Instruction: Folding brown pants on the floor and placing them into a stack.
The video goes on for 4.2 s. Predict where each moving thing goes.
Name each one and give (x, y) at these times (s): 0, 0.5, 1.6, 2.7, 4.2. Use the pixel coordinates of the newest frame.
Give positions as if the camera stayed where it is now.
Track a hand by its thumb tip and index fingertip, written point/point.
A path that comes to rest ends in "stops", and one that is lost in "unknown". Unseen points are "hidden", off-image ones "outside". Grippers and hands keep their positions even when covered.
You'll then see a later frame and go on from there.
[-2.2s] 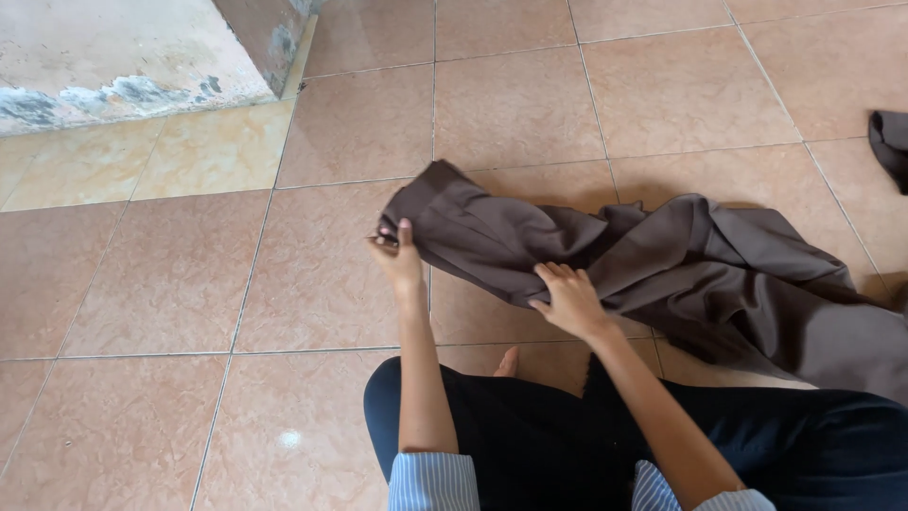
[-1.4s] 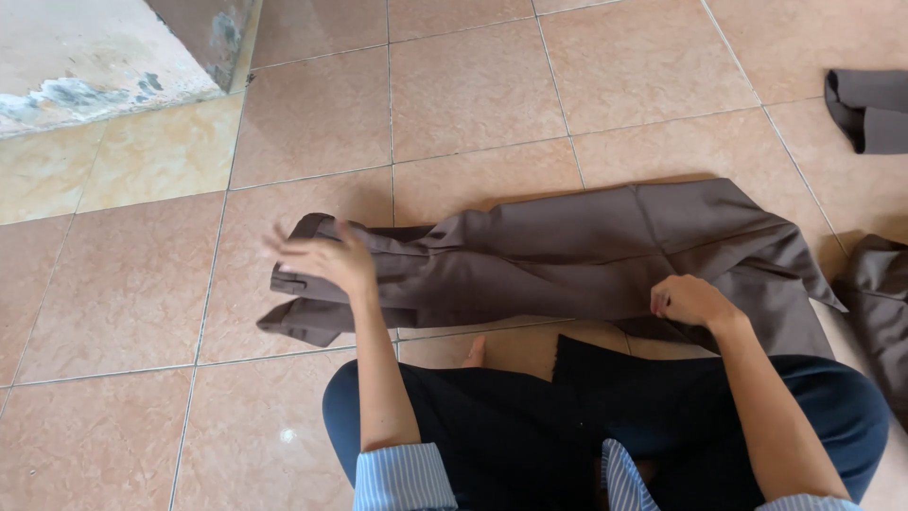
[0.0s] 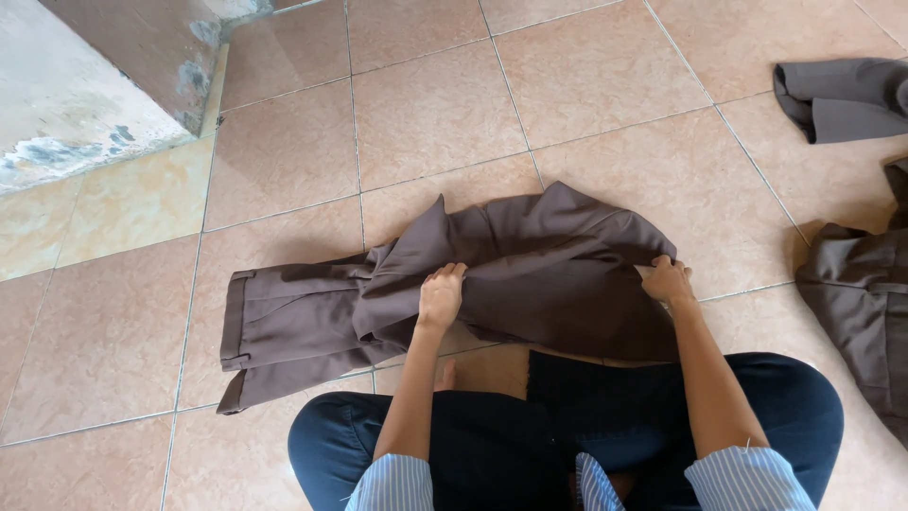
brown pants: (490, 284) (480, 290) (453, 281) (442, 290) (491, 273)
left hand: (458, 278)/(463, 273) (454, 257)/(449, 247) (573, 325)/(561, 265) (547, 284)/(550, 286) (537, 314)/(551, 296)
right hand: (649, 276)/(656, 263) (756, 203)/(769, 205) (563, 293)/(567, 273) (567, 268)/(569, 270) (787, 202)/(804, 202)

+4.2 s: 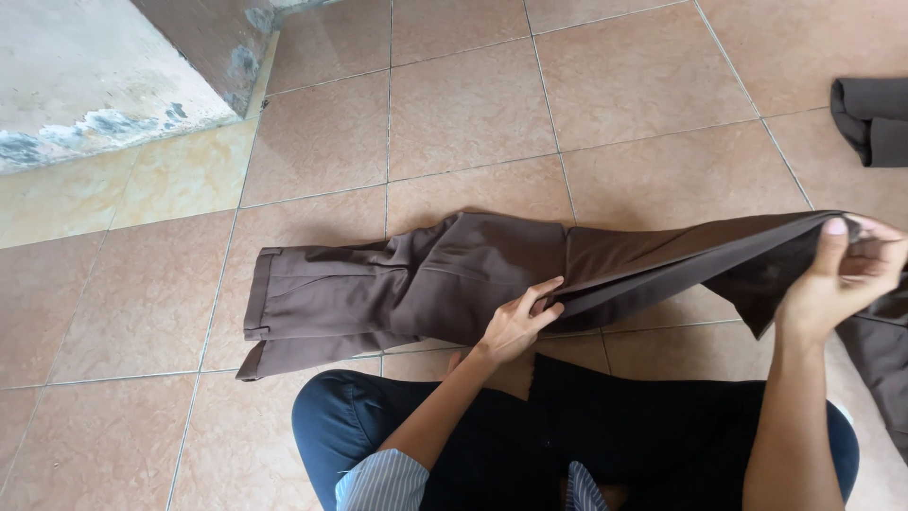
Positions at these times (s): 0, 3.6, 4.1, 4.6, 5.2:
brown pants: (504, 270) (589, 278) (526, 158) (561, 250) (542, 256)
left hand: (549, 315)/(564, 299) (300, 237)/(297, 222) (158, 139)/(171, 135) (303, 371)/(304, 355) (515, 272)/(486, 245)

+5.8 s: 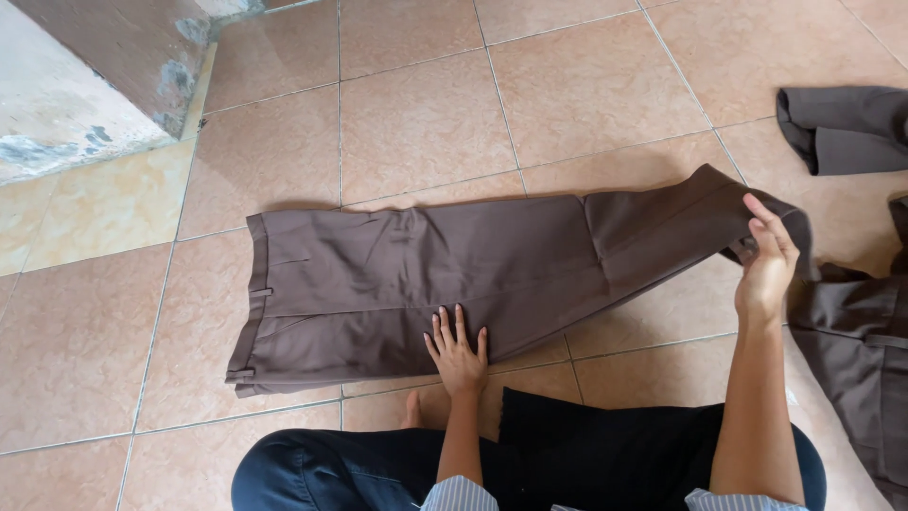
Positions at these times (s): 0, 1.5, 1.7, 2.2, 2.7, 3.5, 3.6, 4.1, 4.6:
brown pants: (539, 273) (544, 266) (534, 273) (533, 272) (533, 272) (533, 272) (533, 272) (501, 264) (513, 266)
left hand: (484, 329)/(456, 307) (478, 333)/(456, 310) (477, 334)/(458, 310) (490, 333)/(471, 310) (491, 323)/(462, 301) (252, 364)/(219, 380) (212, 367)/(191, 398) (261, 328)/(265, 336) (284, 336)/(281, 361)
right hand: (758, 228)/(750, 205) (518, 317)/(504, 290) (549, 307)/(537, 282) (641, 265)/(666, 237) (506, 325)/(505, 293) (505, 318)/(505, 288) stops

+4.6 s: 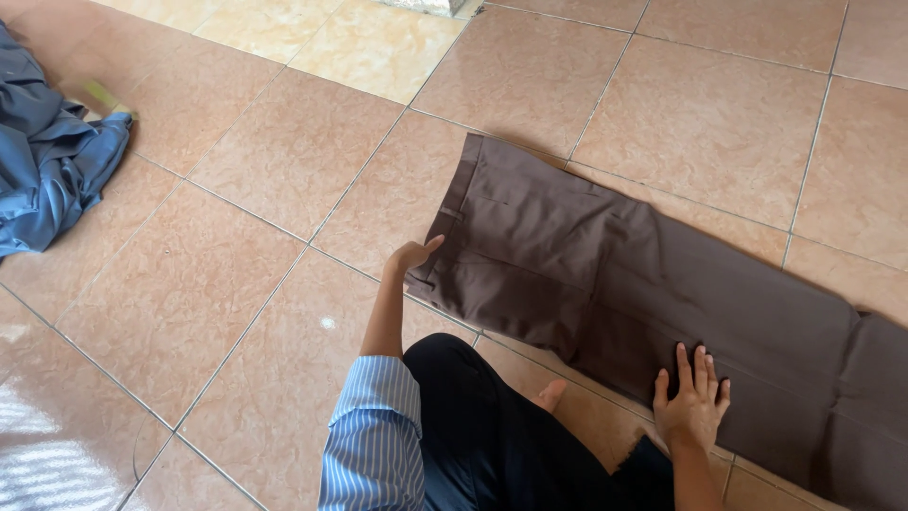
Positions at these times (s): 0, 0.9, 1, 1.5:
left hand: (440, 240)/(423, 257) (427, 253)/(400, 241) (453, 255)/(427, 236) (498, 289)/(484, 256)

